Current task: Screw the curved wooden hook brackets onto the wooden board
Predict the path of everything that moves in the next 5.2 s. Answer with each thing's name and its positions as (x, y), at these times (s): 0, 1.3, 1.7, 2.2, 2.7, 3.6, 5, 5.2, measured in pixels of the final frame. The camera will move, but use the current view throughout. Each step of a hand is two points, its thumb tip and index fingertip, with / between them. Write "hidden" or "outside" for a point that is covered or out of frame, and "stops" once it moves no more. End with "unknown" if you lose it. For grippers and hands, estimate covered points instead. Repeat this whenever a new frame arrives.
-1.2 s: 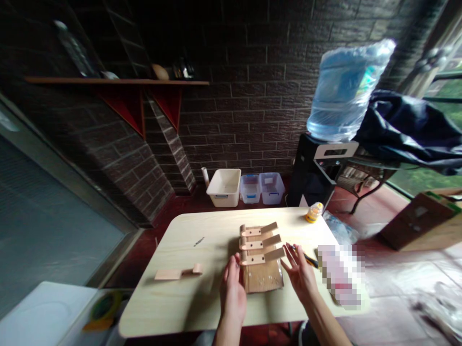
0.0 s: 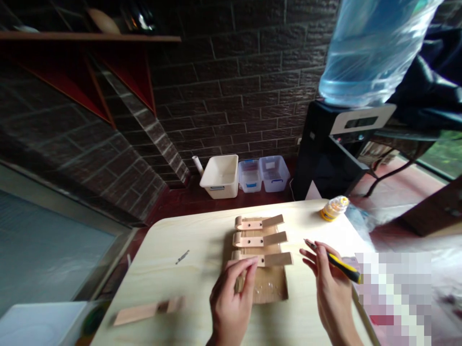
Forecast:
yellow and black screwdriver: (337, 262) (321, 260) (321, 260) (334, 257) (310, 261) (355, 257) (301, 259) (304, 259)
curved wooden hook bracket: (263, 260) (263, 260) (263, 260) (263, 260) (263, 261) (299, 251) (263, 259) (263, 259)
small metal screw: hidden (262, 250) hidden hidden hidden hidden (255, 258) (255, 257)
left hand: (251, 269)/(255, 262) (264, 270)/(270, 262) (267, 268)/(271, 254) (245, 264)/(227, 251) (246, 264)/(242, 259) (258, 260)/(261, 260) (251, 274)/(257, 266) (253, 272)/(259, 265)
right hand: (320, 246)/(315, 242) (304, 246)/(300, 244) (304, 245)/(300, 244) (321, 244)/(313, 249) (293, 254)/(297, 259) (329, 245)/(339, 261) (283, 250)/(284, 254) (285, 251)/(286, 254)

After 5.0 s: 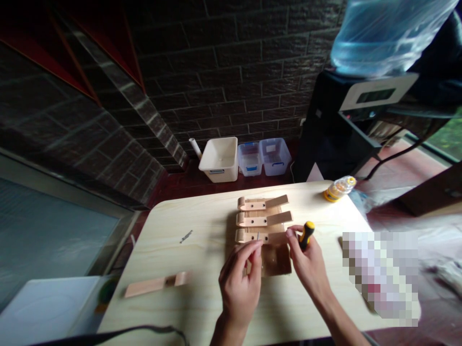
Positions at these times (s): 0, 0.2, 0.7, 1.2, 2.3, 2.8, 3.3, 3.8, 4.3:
small metal screw: (259, 236) (259, 236) (243, 235) (229, 234) (233, 240) (234, 244) (265, 234) (261, 232) hidden
left hand: (255, 251)/(261, 244) (257, 250)/(264, 244) (245, 247)/(248, 238) (224, 237)/(222, 233) (227, 239)/(226, 237) (228, 249)/(227, 240) (263, 245)/(265, 239) (262, 242)/(263, 233) (264, 242)/(267, 234)
right hand: (288, 229)/(288, 233) (289, 230)/(289, 233) (289, 231)/(288, 233) (291, 238)/(294, 233) (290, 238)/(292, 233) (290, 240)/(291, 231) (290, 235)/(292, 230) stops

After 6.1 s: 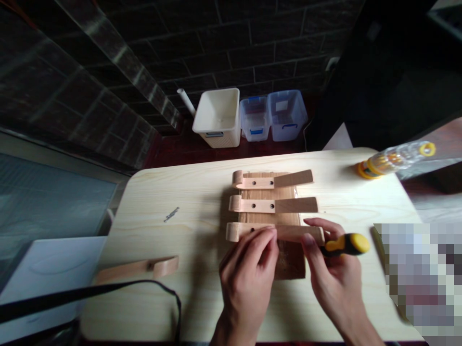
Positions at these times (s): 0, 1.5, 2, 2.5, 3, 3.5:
yellow and black screwdriver: (338, 246) (349, 246) (348, 245) (353, 243) (365, 252) (386, 262)
curved wooden hook bracket: (276, 233) (272, 228) (275, 226) (276, 224) (278, 223) (281, 225)
right hand: (305, 235)/(307, 224) (307, 235)/(313, 223) (312, 235)/(315, 229) (315, 234)/(317, 223) (324, 243)/(328, 228) (344, 255)/(344, 238)

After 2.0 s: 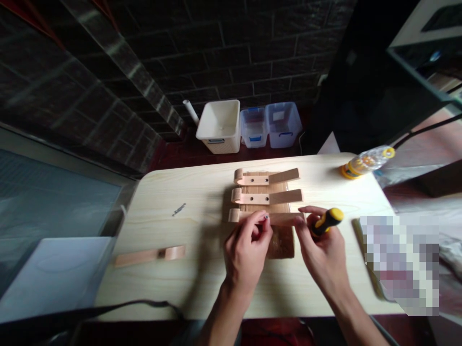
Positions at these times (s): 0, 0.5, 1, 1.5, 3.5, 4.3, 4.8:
yellow and black screwdriver: (323, 224) (326, 221) (333, 225) (344, 229) hidden (289, 202) (297, 198)
right hand: (296, 217)/(300, 214) (297, 215)/(301, 210) (302, 219)/(308, 212) (315, 224)/(319, 217) unknown

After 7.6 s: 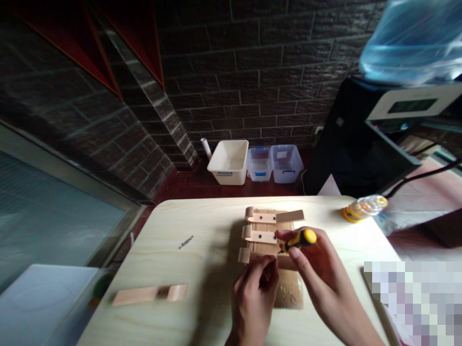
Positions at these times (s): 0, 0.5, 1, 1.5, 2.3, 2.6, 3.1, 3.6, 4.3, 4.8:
yellow and black screwdriver: (297, 241) (325, 240) (330, 253) (325, 255) (324, 254) (324, 253) (331, 253) (328, 249) (333, 252) (328, 259)
right hand: (295, 250)/(290, 236) (323, 246)/(318, 231) (306, 249)/(326, 263) (304, 252)/(320, 267) (305, 252)/(319, 265) (306, 251)/(319, 264) (314, 246)/(331, 264) (313, 246)/(328, 262) (311, 252)/(327, 264) (310, 259)/(322, 271)

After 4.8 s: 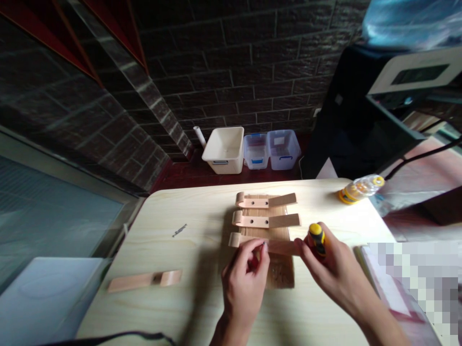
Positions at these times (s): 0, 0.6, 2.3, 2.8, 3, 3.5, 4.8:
right hand: (300, 242)/(312, 253) (301, 239)/(313, 249) (295, 245)/(301, 255) stops

